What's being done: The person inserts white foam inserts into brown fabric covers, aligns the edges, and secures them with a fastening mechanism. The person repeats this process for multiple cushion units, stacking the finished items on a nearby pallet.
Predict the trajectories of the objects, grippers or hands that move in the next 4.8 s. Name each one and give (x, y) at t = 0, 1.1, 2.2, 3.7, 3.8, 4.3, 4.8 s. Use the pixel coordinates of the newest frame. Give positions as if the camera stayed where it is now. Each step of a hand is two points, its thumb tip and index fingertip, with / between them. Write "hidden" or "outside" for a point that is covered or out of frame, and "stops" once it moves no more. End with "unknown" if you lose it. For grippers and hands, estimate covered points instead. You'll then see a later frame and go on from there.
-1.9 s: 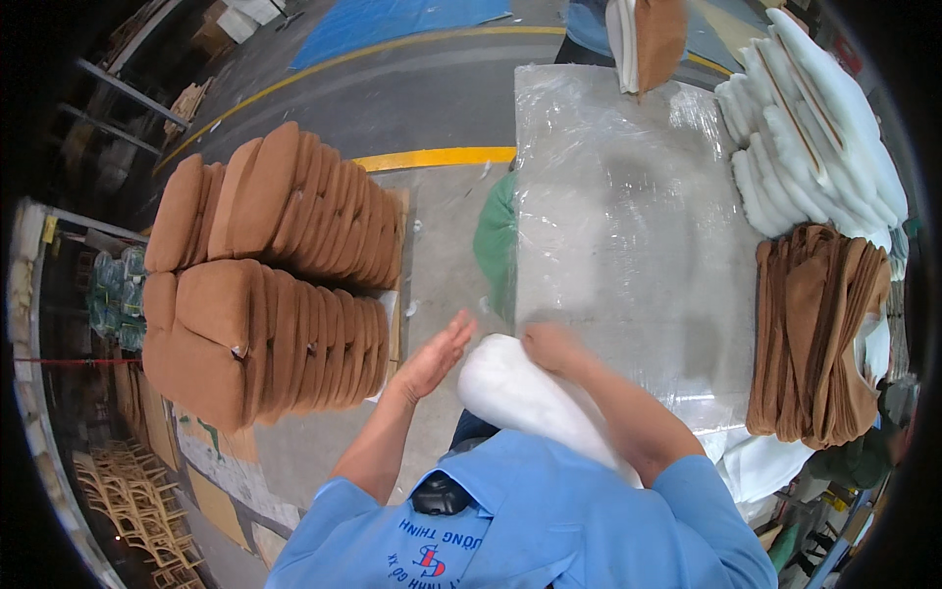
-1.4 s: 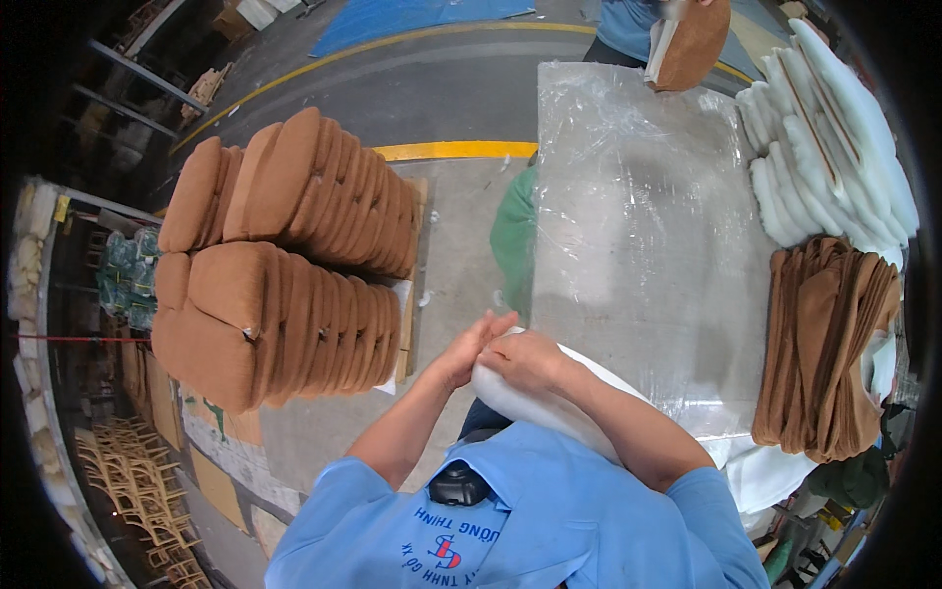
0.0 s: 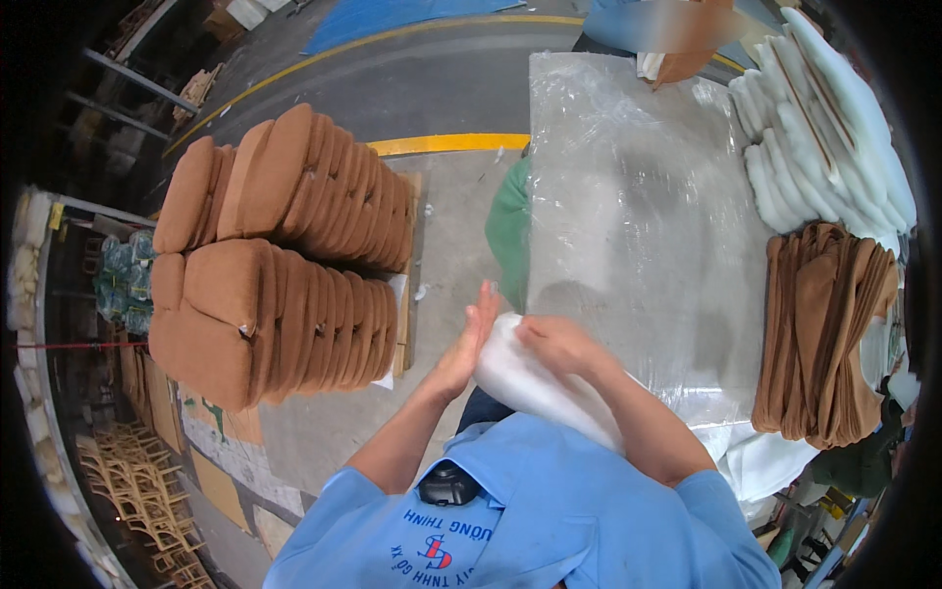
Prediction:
white foam cushion insert: (548, 390) (550, 391) (556, 393) (611, 430) (606, 425) (588, 402) (575, 374)
small white foam scrap: hidden hidden hidden (639, 394) (635, 385) (578, 337) (485, 210)
left hand: (470, 307)/(486, 285) (483, 325)/(475, 315) (497, 348)/(492, 332) (602, 415)/(624, 369) (626, 400)/(647, 356) (574, 334)/(576, 331) (483, 208)/(487, 212)
right hand: (517, 333)/(522, 342) (538, 310)/(538, 324) (548, 334)/(551, 333) (651, 367)/(635, 376) (660, 350)/(623, 354) (622, 453)/(630, 418) (651, 427)/(651, 397)

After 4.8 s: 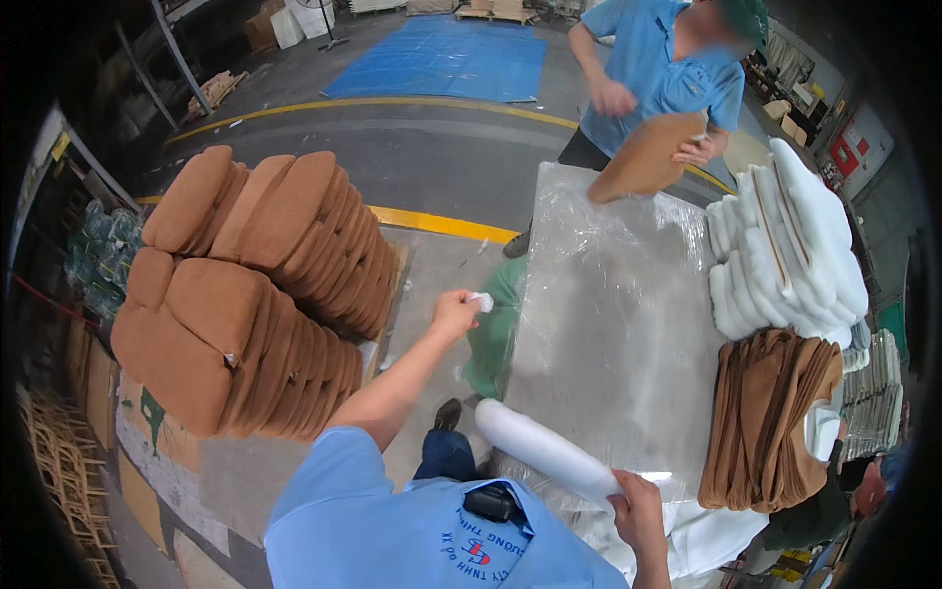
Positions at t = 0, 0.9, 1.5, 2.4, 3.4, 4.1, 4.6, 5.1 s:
white foam cushion insert: (548, 454) (553, 467) (562, 467) (573, 474) (557, 485) (581, 482) stops
brown fabric cushion cover: (802, 420) (802, 420) (802, 420) (815, 405) (728, 402) (664, 422) (713, 456) (704, 330)
left hand: (480, 300)/(482, 304) (515, 308)/(519, 303) (534, 422)/(566, 398) (541, 471)/(572, 455) (564, 418)/(588, 399) (648, 356)/(651, 331) (682, 367)/(687, 348) (736, 295)/(755, 246)
right hand: (612, 498)/(613, 474) (603, 508)/(607, 477) (597, 496)/(603, 471) (811, 457)/(810, 459) (864, 386)/(858, 383) (702, 450)/(708, 435) (737, 465)/(740, 459) (671, 477)/(682, 455)

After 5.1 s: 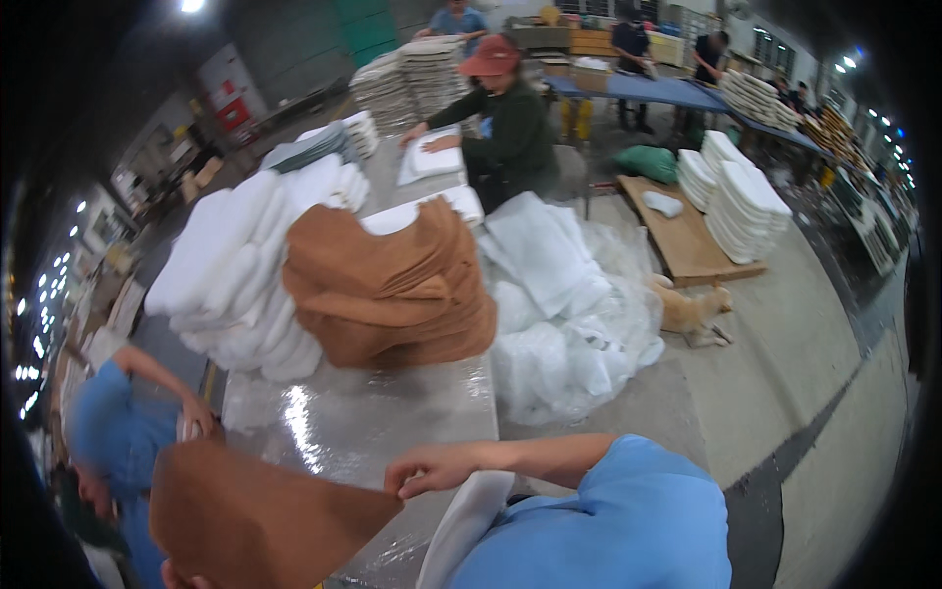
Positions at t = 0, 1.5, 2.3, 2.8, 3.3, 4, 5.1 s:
brown fabric cushion cover: (258, 523) (312, 544) (288, 549) (320, 540) (323, 533) (311, 537) outside
left hand: (203, 573)/(172, 556) (312, 563)/(304, 549) (291, 552)/(297, 552) (287, 557)/(294, 551) outside/(337, 565) (272, 584)/(262, 562) outside
right hand: (405, 503)/(383, 492) (341, 445)/(338, 432) (300, 460)/(273, 429) (344, 469)/(343, 465) (322, 458)/(329, 457) (386, 461)/(362, 446) outside

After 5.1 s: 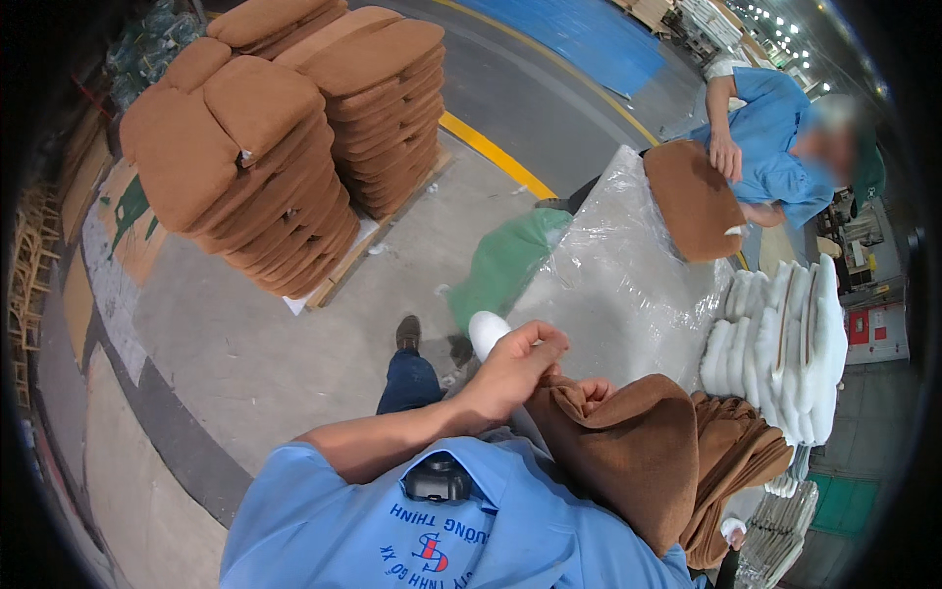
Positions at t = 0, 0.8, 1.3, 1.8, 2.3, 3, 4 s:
brown fabric cushion cover: (626, 449) (591, 403) (549, 379) (544, 377) (564, 398) (570, 392) (561, 463)
left hand: (561, 336)/(565, 348) (497, 336)/(509, 348) (464, 320)/(469, 332) (472, 326)/(474, 315) (479, 356)/(499, 330) (481, 334)/(491, 325) (583, 437)/(585, 444)
right hand: (580, 406)/(564, 405) (536, 339)/(535, 347) (510, 313)/(505, 310) (510, 298)/(504, 300) (627, 512)/(637, 481) (644, 492)/(647, 489) (514, 520)/(535, 520)

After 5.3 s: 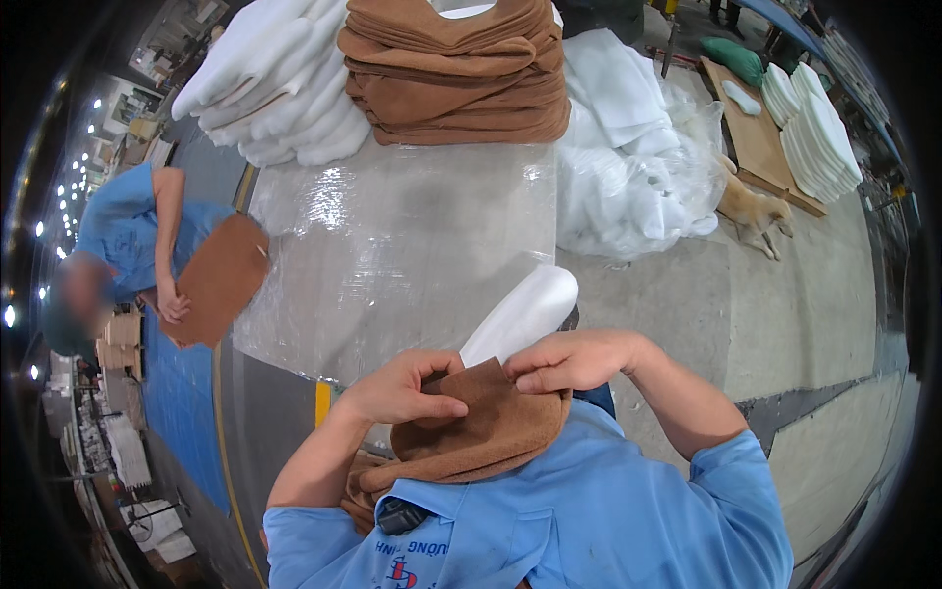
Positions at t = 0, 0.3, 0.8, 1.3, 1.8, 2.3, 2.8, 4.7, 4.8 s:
white foam cushion insert: (515, 324) (515, 324) (515, 324) (515, 324) (515, 324) (515, 324) (515, 324) (559, 280) (559, 269)
brown fabric cushion cover: (478, 427) (474, 430) (452, 410) (447, 415) (452, 402) (453, 397) (443, 394) (484, 354) (485, 339)
left hand: (464, 411)/(461, 398) (444, 436)/(461, 414) (510, 356)/(511, 306) (508, 379)/(498, 377) (506, 381)/(491, 380) (532, 348)/(515, 366) (522, 370)/(519, 373) (537, 318)/(536, 301) (545, 307)/(543, 292)
right hand: (519, 389)/(508, 387) (530, 401)/(519, 395) (501, 371)/(497, 354) (521, 395)/(508, 386) (561, 347)/(511, 360) (522, 381)/(510, 376) (528, 383)/(521, 351) (545, 331)/(542, 323) (545, 318)/(539, 313)

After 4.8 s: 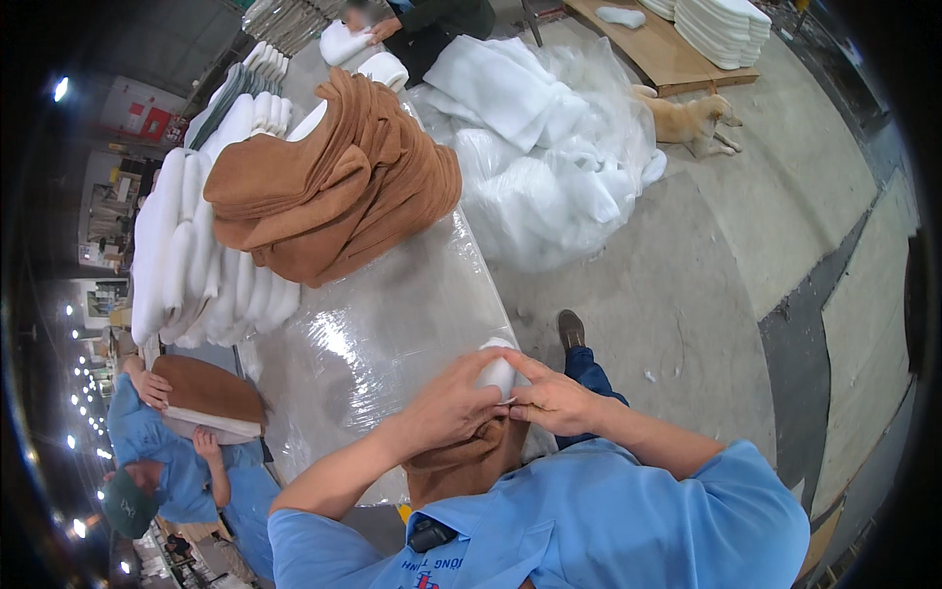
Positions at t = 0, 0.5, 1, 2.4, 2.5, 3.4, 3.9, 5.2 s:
white foam cushion insert: (497, 374) (500, 339) (493, 330) (493, 338) (494, 339) (507, 369) hidden hidden
brown fabric cushion cover: (464, 459) (474, 417) (469, 397) (461, 398) (463, 399) (504, 446) (513, 451) (409, 387)
left hand: (503, 410)/(495, 397) (503, 358)/(494, 367) (491, 336)/(487, 355) (487, 342)/(487, 357) (488, 344)/(486, 359) (474, 429)/(477, 431) (465, 416)/(469, 415) (367, 382)/(389, 359)
right hand: (512, 412)/(507, 405) (511, 362)/(510, 364) (505, 347)/(503, 355) (499, 358)/(502, 362) (500, 360)/(504, 364) (547, 372)/(542, 371) (491, 402)/(504, 380) (404, 410)/(400, 411)

